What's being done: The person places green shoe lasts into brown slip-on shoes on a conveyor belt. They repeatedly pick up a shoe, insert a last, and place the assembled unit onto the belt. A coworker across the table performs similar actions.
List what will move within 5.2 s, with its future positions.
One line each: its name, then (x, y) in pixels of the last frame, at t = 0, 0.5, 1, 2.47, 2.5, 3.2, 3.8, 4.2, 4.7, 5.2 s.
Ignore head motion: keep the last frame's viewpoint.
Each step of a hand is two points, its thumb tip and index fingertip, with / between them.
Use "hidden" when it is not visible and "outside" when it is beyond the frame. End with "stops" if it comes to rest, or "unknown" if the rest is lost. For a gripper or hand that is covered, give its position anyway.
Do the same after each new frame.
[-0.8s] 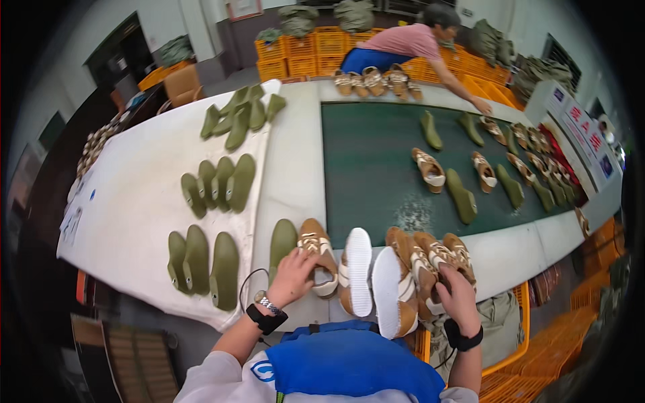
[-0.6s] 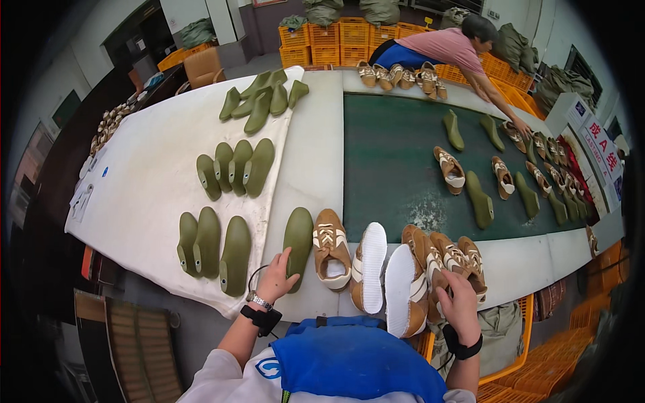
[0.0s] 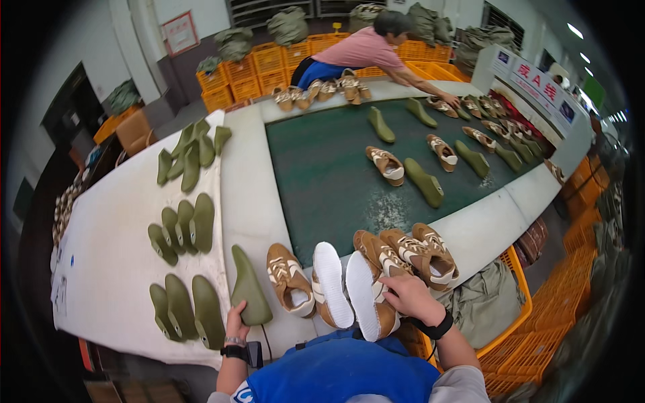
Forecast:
green shoe last: (249, 289) (240, 313) (289, 210) (343, 189) (343, 189) (343, 189) (347, 182) (353, 194) (362, 200) (362, 200)
brown sneaker with white stripes: (382, 258) (382, 258) (382, 258) (385, 262) (385, 263) (318, 192) (325, 177) stops
left hand: (243, 301)/(245, 295) (223, 320)/(230, 315) (272, 214)/(278, 216) (329, 320)/(332, 300) (329, 319)/(331, 299) (322, 312)/(318, 286) (315, 318)/(315, 289) (314, 315)/(314, 287) (307, 307)/(305, 286) (306, 310)/(303, 289)
right hand: (385, 295)/(381, 282) (394, 292)/(391, 280) (424, 302)/(424, 292) (406, 302)/(407, 287) (407, 300)/(407, 286) (320, 198)/(324, 194) (349, 204)/(352, 191) (363, 205)/(363, 204) (353, 295)/(347, 281) (343, 332)/(336, 305)

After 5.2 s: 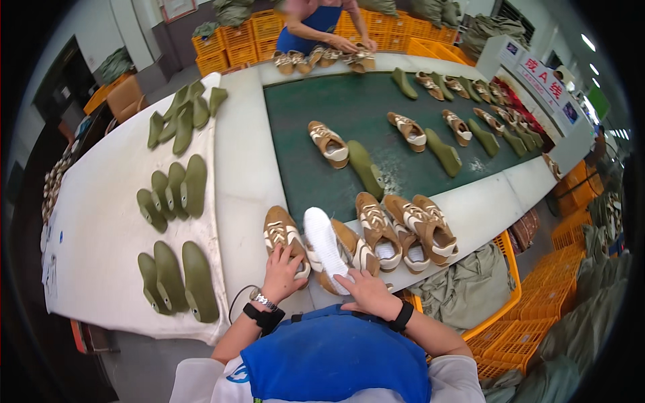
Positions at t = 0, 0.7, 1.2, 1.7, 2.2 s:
brown sneaker with white sole: (326, 251) (312, 239) (312, 236) (350, 205) (359, 218)
green shoe last: (199, 281) (199, 281) (199, 281) (205, 273) (214, 267)
left hand: (304, 280)/(301, 257) (286, 251)/(282, 230) (223, 270)/(199, 255) (222, 292)/(199, 271) (211, 275)/(198, 258)
right hand: (344, 305)/(337, 275) (357, 254)/(337, 239) (356, 269)/(341, 245) (389, 249)/(375, 228) (392, 264)/(382, 236)

